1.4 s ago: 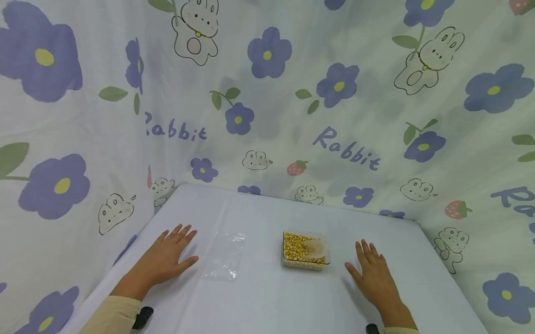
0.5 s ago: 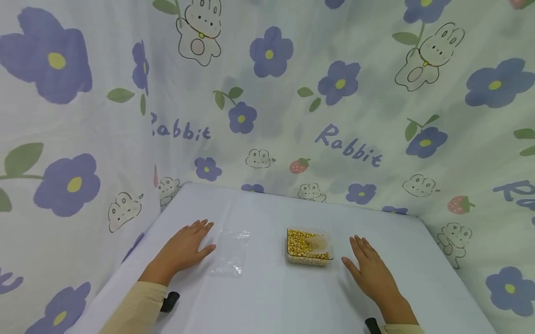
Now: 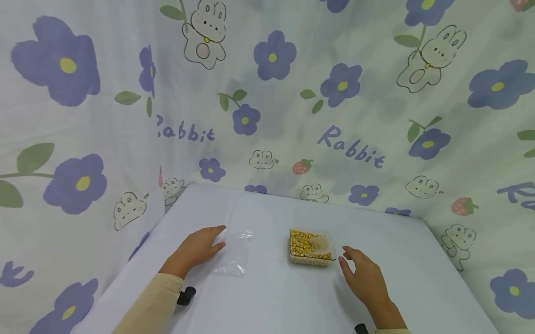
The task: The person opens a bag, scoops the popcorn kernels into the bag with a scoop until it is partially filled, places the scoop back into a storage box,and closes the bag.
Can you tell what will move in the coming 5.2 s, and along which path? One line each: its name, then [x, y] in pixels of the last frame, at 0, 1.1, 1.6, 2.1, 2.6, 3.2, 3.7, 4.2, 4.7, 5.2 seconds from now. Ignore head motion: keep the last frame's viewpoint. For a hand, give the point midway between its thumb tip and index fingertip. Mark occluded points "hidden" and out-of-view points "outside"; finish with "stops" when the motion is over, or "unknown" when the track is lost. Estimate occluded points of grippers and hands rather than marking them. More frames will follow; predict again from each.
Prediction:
clear plastic zip bag: [233, 253] [233, 265] [237, 277] [249, 283] [262, 267] [274, 250] [271, 251] [270, 253] [269, 253] [267, 249]
left hand: [214, 239] [221, 238] [232, 248] [244, 257] [251, 248] [264, 263] [260, 262] [260, 266] [255, 267] [254, 269]
right hand: [334, 255] [289, 264] [270, 262] [262, 266] [264, 272] [262, 263] stops

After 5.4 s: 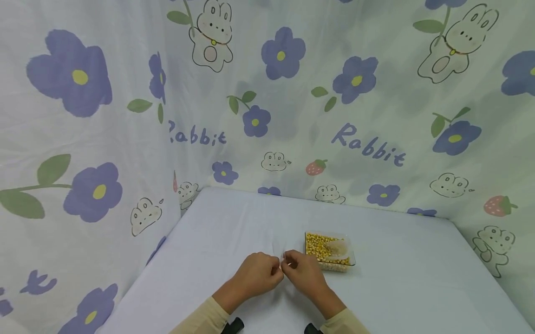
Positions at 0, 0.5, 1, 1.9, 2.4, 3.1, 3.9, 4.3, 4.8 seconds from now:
left hand: [265, 276] [271, 263] [270, 262] [269, 260] [269, 257] [259, 253] [280, 259] [280, 257] [282, 249]
right hand: [274, 263] [272, 266] [275, 264] [275, 258] [275, 261] [283, 255] [282, 255] [282, 251] [282, 248]

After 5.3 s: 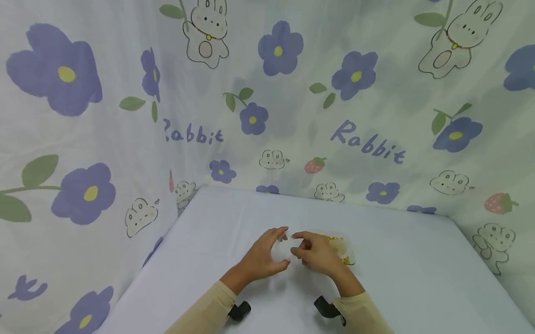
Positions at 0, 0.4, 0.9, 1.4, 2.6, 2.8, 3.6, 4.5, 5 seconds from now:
translucent plastic scoop: [339, 245] [339, 245] [338, 246] [338, 242] [336, 242] [335, 240] [323, 234] [319, 235] [318, 236]
right hand: [285, 244] [331, 224] [346, 241] [345, 229] [349, 234] [348, 230] [338, 223] stops

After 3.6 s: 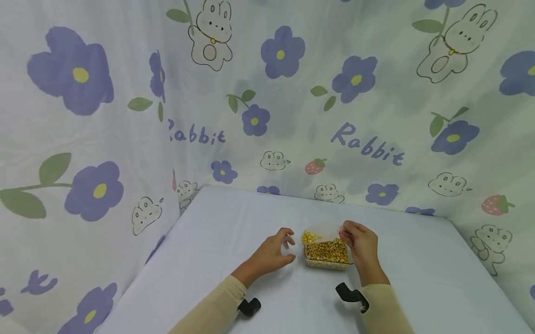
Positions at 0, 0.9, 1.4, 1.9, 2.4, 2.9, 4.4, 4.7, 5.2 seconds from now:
translucent plastic scoop: [323, 233] [319, 234] [318, 235] [317, 235] [316, 236] [325, 235] [342, 234] [338, 239] [335, 241]
right hand: [338, 223] [335, 223] [335, 222] [334, 222] [331, 221] [342, 219] [358, 223] [351, 225] [346, 229]

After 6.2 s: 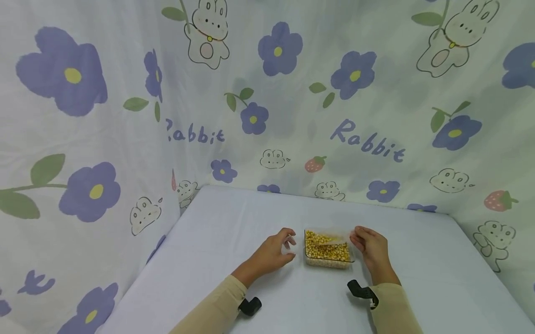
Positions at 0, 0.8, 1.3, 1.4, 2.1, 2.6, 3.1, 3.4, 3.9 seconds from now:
translucent plastic scoop: [333, 238] [329, 234] [323, 236] [322, 236] [321, 236] stops
right hand: [348, 228] [344, 223] [337, 223] [337, 222] stops

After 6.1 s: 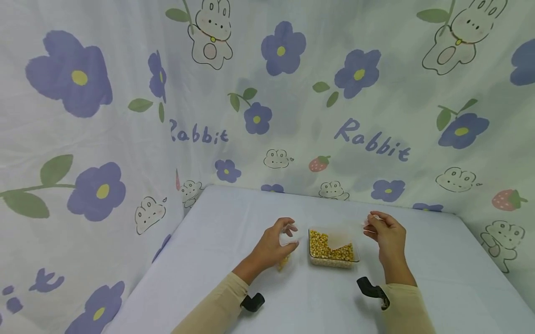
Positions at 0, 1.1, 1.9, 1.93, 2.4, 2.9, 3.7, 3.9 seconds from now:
translucent plastic scoop: [344, 235] [347, 243] [340, 244] [340, 244] [341, 242] [339, 238] [333, 233] [330, 233]
left hand: [289, 235] [292, 237] [295, 241] [295, 241] [295, 241] [296, 242] [299, 247] [299, 247]
right hand: [363, 214] [358, 222] [352, 232] [352, 232] [355, 232] [355, 232] [352, 220] [347, 220]

